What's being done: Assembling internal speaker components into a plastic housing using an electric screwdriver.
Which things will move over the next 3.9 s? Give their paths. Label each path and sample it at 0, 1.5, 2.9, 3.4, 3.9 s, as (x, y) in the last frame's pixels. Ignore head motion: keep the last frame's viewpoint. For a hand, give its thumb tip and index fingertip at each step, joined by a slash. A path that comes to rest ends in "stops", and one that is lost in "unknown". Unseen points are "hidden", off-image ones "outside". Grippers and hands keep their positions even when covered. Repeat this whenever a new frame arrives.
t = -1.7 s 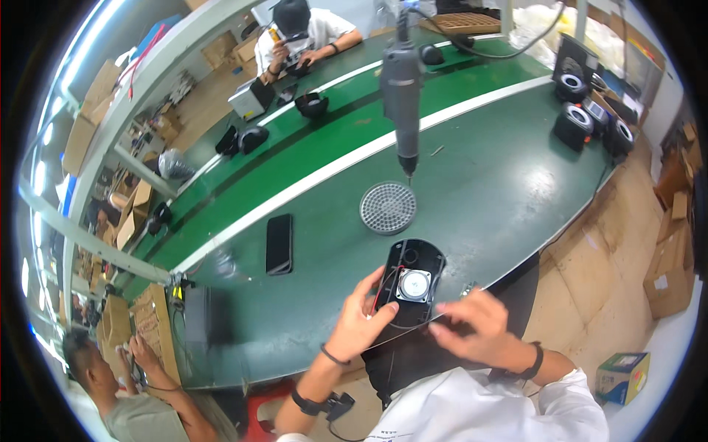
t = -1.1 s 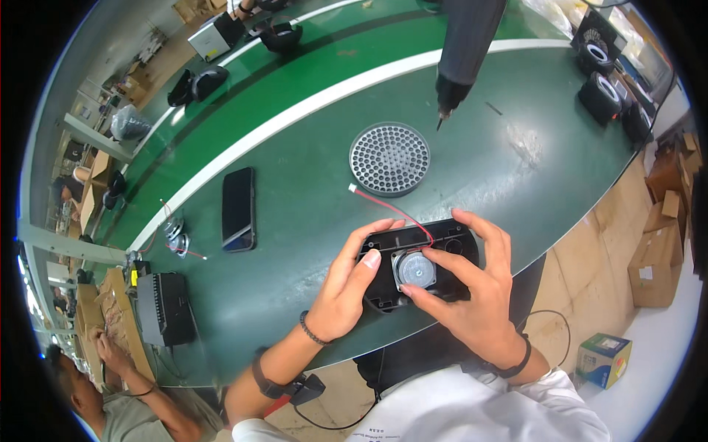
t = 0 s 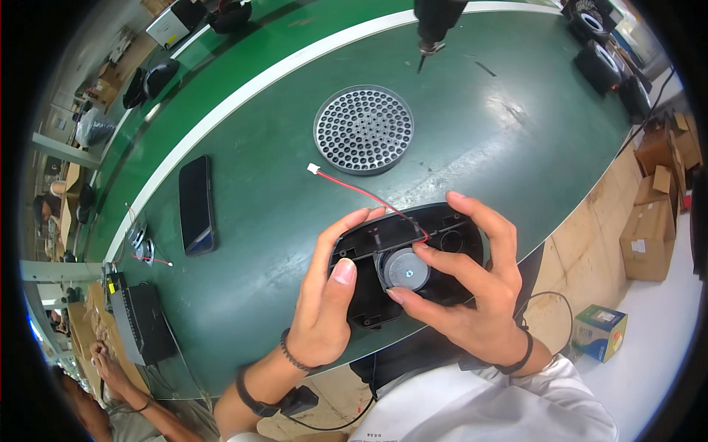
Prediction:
black plastic speaker housing: (409, 263) (386, 252) (405, 241) (409, 237) (418, 235)
silver speaker driver with red wire: (406, 271) (381, 263) (392, 242) (397, 237) (407, 236)
gray electric screwdriver: (439, 15) (439, 15) outside outside outside
left hand: (346, 256)/(368, 211) (377, 264)/(350, 215) (400, 241)/(367, 181) (403, 239)/(379, 178) (413, 239)/(388, 170)
right hand: (408, 290)/(426, 251) (398, 285)/(404, 249) unknown

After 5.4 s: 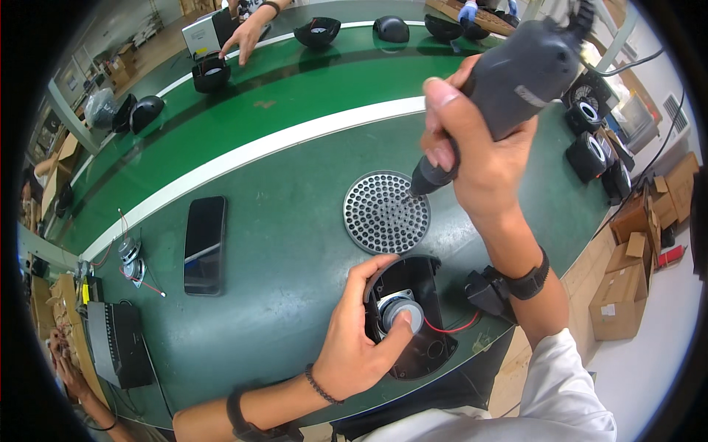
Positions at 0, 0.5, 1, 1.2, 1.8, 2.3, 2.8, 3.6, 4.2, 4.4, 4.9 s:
black plastic speaker housing: (412, 316) (412, 313) (428, 302) (409, 308) (389, 316) (389, 318) (385, 320) (388, 322) stops
silver speaker driver with red wire: (402, 316) (401, 314) (416, 304) (400, 312) (382, 321) (383, 323) stops
gray electric screwdriver: (498, 99) (581, 276) (560, 271) (552, 289) (536, 321) (525, 331) (513, 342) (511, 350) (512, 348) (512, 352) (508, 357)
left hand: (406, 316)/(391, 259) (410, 313)/(390, 257) (425, 304)/(404, 246) (405, 314)/(387, 254) (385, 324)/(370, 265) (387, 327)/(370, 267) (388, 329)/(368, 270) (387, 329)/(371, 270) (388, 330)/(370, 271) (391, 332)/(368, 275) (388, 333)/(367, 277)
right hand: (427, 90)/(446, 84) (677, 261)/(670, 239) (670, 269)/(662, 231) (667, 292)/(649, 249) (552, 359)/(584, 307) (530, 377)/(576, 322) (478, 424)/(533, 361) (452, 423)/(514, 373) (472, 440)/(501, 379) (501, 441)/(522, 370) (503, 436)/(526, 376)

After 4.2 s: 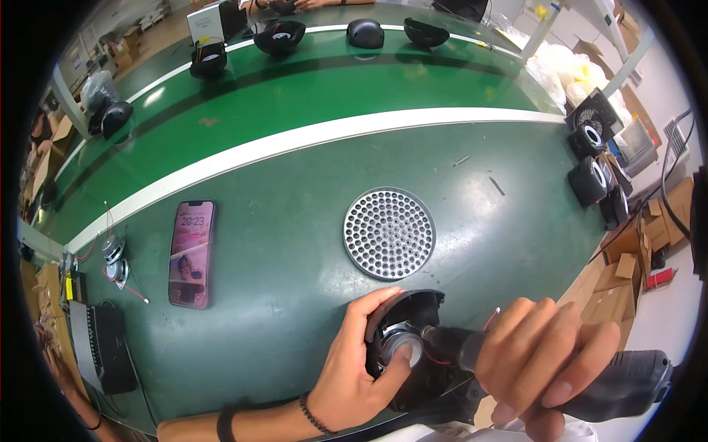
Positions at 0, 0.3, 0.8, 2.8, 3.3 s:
black plastic speaker housing: (407, 343) (411, 347) (410, 347) (442, 335) (409, 350)
gray electric screwdriver: (544, 368) (541, 365) (538, 369) (569, 225) (591, 212)
left hand: (410, 352)/(395, 290) (414, 354)/(393, 294) (409, 354)/(391, 296) (442, 343)/(437, 281) (408, 352)/(379, 295)
right hand: outside/(564, 396) outside/(574, 387) outside/(573, 392) (620, 184)/(602, 161) (598, 187)/(586, 160)

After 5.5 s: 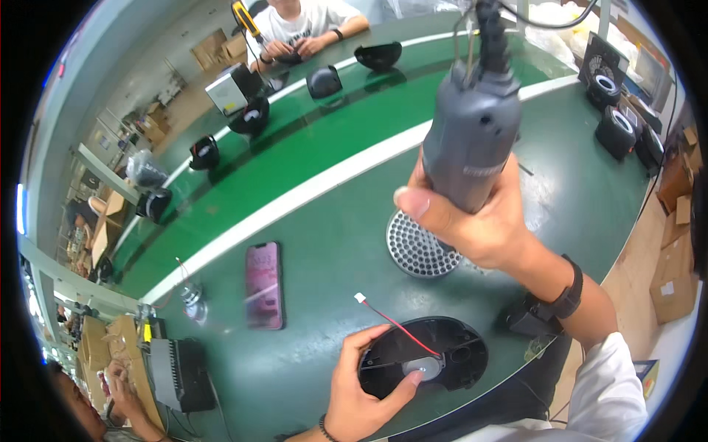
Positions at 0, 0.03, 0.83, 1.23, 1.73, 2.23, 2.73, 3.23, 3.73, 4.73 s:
black plastic speaker housing: (424, 356) (423, 357) (423, 355) (422, 357) (421, 346) (421, 350) (419, 340) (419, 341) (412, 346) (414, 346)
silver speaker driver with red wire: (421, 368) (421, 368) (419, 358) (419, 359) (418, 348) (417, 353) (419, 342) (420, 343) (414, 348) (417, 348)
gray electric screwdriver: (468, 149) (467, 151) (481, 136) (493, 178) (536, 215) (547, 308) (530, 308) (546, 286) (546, 280) (557, 288)
left hand: (420, 377)/(387, 328) (423, 378)/(387, 328) (420, 373)/(410, 302) (419, 375)/(411, 312) (413, 362)/(392, 321) (417, 367)/(407, 318) (404, 349)/(398, 311) (408, 352)/(406, 310) (417, 354)/(415, 319) (422, 354)/(406, 323)
right hand: (399, 201)/(417, 176) (398, 207)/(414, 176) (415, 182)/(426, 156) (451, 178)/(456, 184) (553, 179)/(537, 182) (599, 301)/(564, 288) (607, 249)/(541, 243) (627, 249)/(553, 236) (603, 251)/(531, 237) (595, 291)/(539, 260)

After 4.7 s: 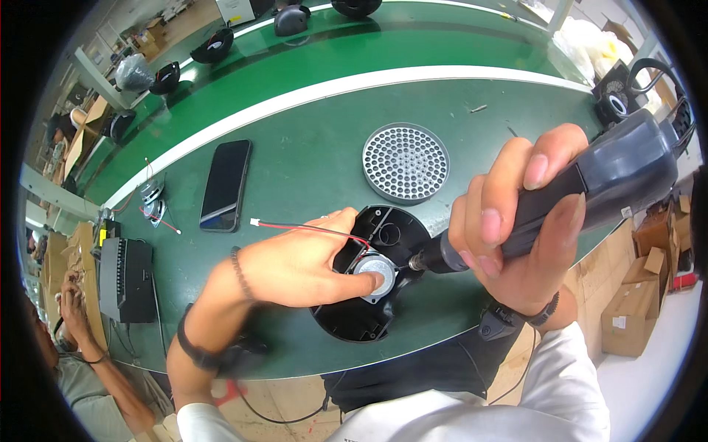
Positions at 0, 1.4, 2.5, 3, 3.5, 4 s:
gray electric screwdriver: (559, 197) (556, 194) (552, 225) (546, 219) (602, 276) (610, 384)
left hand: (379, 281)/(366, 248) (371, 280)/(376, 238) (375, 283)/(371, 250) (375, 282)/(369, 255) (379, 277)/(369, 249) (379, 278)/(353, 256)
right hand: (601, 205)/(539, 166) (606, 158)/(543, 134) (577, 251)/(545, 199) (526, 264)/(527, 199) (446, 288)/(492, 211) (407, 298)/(461, 257)

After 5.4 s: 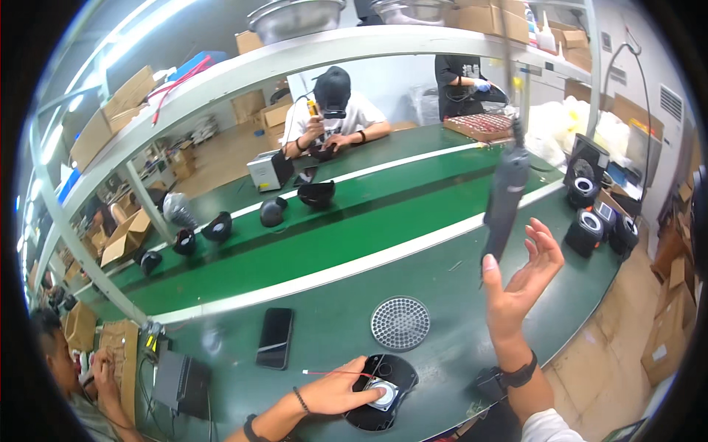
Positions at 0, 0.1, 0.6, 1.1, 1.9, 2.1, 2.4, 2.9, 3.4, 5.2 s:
black plastic speaker housing: (382, 391) (384, 390) (344, 270) (349, 199) (338, 197) stops
silver speaker driver with red wire: (382, 394) (385, 393) (347, 271) hidden hidden hidden hidden hidden hidden hidden
gray electric screwdriver: (504, 201) (504, 201) (504, 201) (471, 219) (457, 215) (445, 236) (402, 290) (380, 315) (420, 285) (422, 328)
left hand: (385, 391)/(380, 366) (388, 392)/(380, 368) (341, 280)/(330, 263) (358, 195)/(351, 201) (382, 267)/(389, 257) (390, 347)/(397, 330) (392, 366)/(392, 341) (384, 363)/(383, 360) (366, 351)/(363, 352) (386, 358)/(392, 368)
right hand: (490, 257)/(545, 231) (487, 264)/(543, 234) (427, 294)/(481, 238) (417, 311)/(461, 254) (425, 307)/(433, 283) (413, 318)/(412, 289) (401, 326)/(398, 299) (394, 349)/(391, 322) (415, 321)/(415, 287) (437, 338)/(435, 298)

